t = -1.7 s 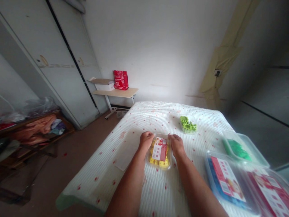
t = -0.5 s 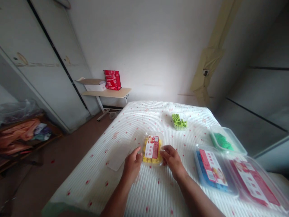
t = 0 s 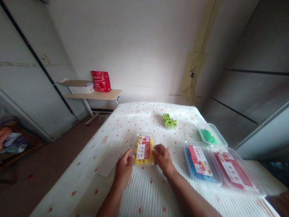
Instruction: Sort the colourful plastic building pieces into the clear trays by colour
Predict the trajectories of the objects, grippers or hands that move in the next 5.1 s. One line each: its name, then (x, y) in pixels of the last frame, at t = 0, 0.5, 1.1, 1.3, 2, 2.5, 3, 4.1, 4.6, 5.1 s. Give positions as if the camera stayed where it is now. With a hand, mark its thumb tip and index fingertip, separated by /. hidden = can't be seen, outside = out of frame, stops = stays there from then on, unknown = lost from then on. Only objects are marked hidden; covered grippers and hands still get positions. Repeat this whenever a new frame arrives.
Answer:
clear lidded tray of yellow pieces: (144, 150) (146, 149) (158, 147) (163, 142) (172, 137) (180, 127) (186, 130) stops
clear tray of lime-green pieces: (170, 121) (170, 121) (170, 121) (170, 121) (170, 118) (173, 108) (157, 115) (138, 149) stops
clear lid with pink and white label: (110, 159) (110, 159) (110, 159) (110, 159) (110, 159) (110, 159) (110, 159) (110, 159) (97, 155) (134, 142)
left hand: (134, 156)/(132, 150) (138, 157)/(136, 158) (148, 154)/(144, 155) (154, 148)/(149, 150) (164, 142)/(160, 142) (177, 132)/(174, 131) (176, 134)/(175, 136) (112, 175)/(115, 163) (85, 160)/(89, 157) (125, 141)/(124, 139)
right hand: (153, 151)/(154, 150) (162, 153)/(162, 144) (175, 156)/(168, 150) (189, 130)/(183, 130) (177, 120)/(177, 117) (179, 111)/(181, 110) (165, 116)/(165, 115) (149, 143)/(149, 139) (156, 137)/(155, 135) (146, 134)/(145, 130)

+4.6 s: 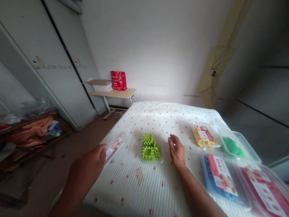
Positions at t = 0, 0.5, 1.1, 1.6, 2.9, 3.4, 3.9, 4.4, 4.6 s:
clear lid with pink and white label: (114, 148) (147, 141) (152, 144) (152, 146) (152, 146) stops
left hand: (105, 151)/(108, 149) (140, 139)/(138, 137) (141, 144)/(140, 145) (141, 145)/(141, 146) (144, 132)/(142, 137) (143, 132)/(143, 136) (143, 132)/(146, 132) (150, 132)/(150, 134) (151, 133)/(149, 134)
right hand: (170, 139)/(169, 137) (160, 135)/(159, 131) (162, 137)/(160, 134) (163, 139)/(161, 136) (159, 132)/(160, 136) (159, 132)/(159, 135) (159, 132)/(157, 134) (157, 132)/(158, 135) (157, 132)/(156, 135)

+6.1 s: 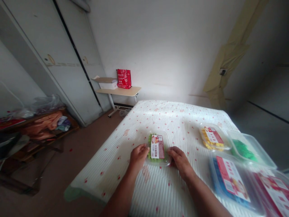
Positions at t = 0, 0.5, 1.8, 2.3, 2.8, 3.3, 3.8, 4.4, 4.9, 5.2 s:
clear tray of lime-green pieces: (158, 149) (157, 149) (157, 149) (157, 149) (157, 149) (156, 149) (158, 148) (170, 147) (173, 147) (172, 147)
clear lid with pink and white label: (158, 147) (157, 146) (157, 147) (157, 147) (157, 147) (156, 146) (159, 146) (170, 144) (173, 144) (173, 144)
left hand: (150, 148)/(149, 146) (150, 147)/(147, 143) (152, 135)/(151, 138) (152, 133)/(151, 136) (149, 149)/(147, 139) (150, 149)/(148, 141) (152, 150)/(151, 147) (164, 148)/(161, 147) (162, 153)/(158, 157) (163, 155)/(160, 159)
right hand: (168, 151)/(168, 153) (169, 150)/(169, 153) (164, 135)/(163, 138) (165, 135)/(164, 139) (165, 149)/(166, 141) (165, 149)/(168, 139) (169, 150)/(167, 149) (183, 150)/(182, 142) (184, 157)/(184, 161) (184, 158)/(184, 162)

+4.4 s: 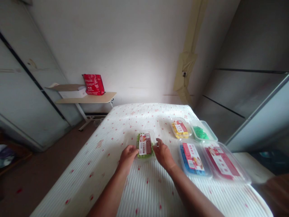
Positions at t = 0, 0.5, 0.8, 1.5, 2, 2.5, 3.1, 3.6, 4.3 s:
clear tray of lime-green pieces: (145, 146) (147, 146) (146, 146) (146, 145) (148, 144) (157, 128) (176, 106) (186, 113) (186, 113)
clear lid with pink and white label: (145, 144) (147, 143) (146, 143) (146, 143) (148, 142) (157, 125) (176, 104) (186, 112) (187, 112)
left hand: (139, 149)/(137, 149) (137, 155)/(134, 160) (138, 156)/(136, 161) (138, 155)/(136, 160) (142, 149)/(141, 147) (152, 133)/(149, 134) (167, 110)/(165, 113) (162, 126)/(162, 126) (174, 128)/(170, 121)
right hand: (156, 146)/(156, 139) (157, 153)/(157, 156) (156, 154)/(157, 157) (157, 151)/(157, 156) (159, 157)/(158, 152) (173, 131)/(174, 130) (181, 107)/(184, 107) (191, 115)/(193, 115) (190, 115)/(192, 115)

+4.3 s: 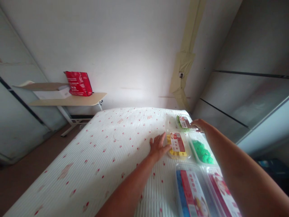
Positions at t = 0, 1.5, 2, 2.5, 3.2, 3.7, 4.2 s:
clear lidded tray of blue pieces: (192, 193) (196, 197) (182, 198) (107, 196) (49, 187) (64, 171) (52, 176)
clear lidded tray of red pieces: (224, 193) hidden hidden hidden (85, 137) (85, 136) (84, 135)
left hand: (170, 146)/(165, 134) (184, 197)/(177, 200) (168, 195)/(164, 203) (89, 197)/(82, 206) (28, 189)/(19, 197) (45, 172)/(42, 176) (9, 182)/(11, 181)

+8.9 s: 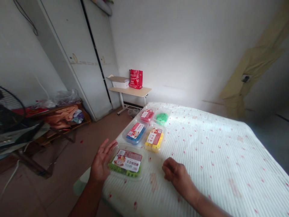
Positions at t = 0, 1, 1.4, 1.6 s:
clear lidded tray of yellow pieces: (154, 138) (160, 142) (177, 153) (184, 156)
left hand: (101, 148)/(108, 140) (117, 162)/(113, 153) (171, 162)/(162, 147) (179, 150)/(178, 145)
right hand: (164, 165)/(167, 170) (166, 145)/(171, 149) (189, 156)/(190, 159) (195, 157)/(195, 161)

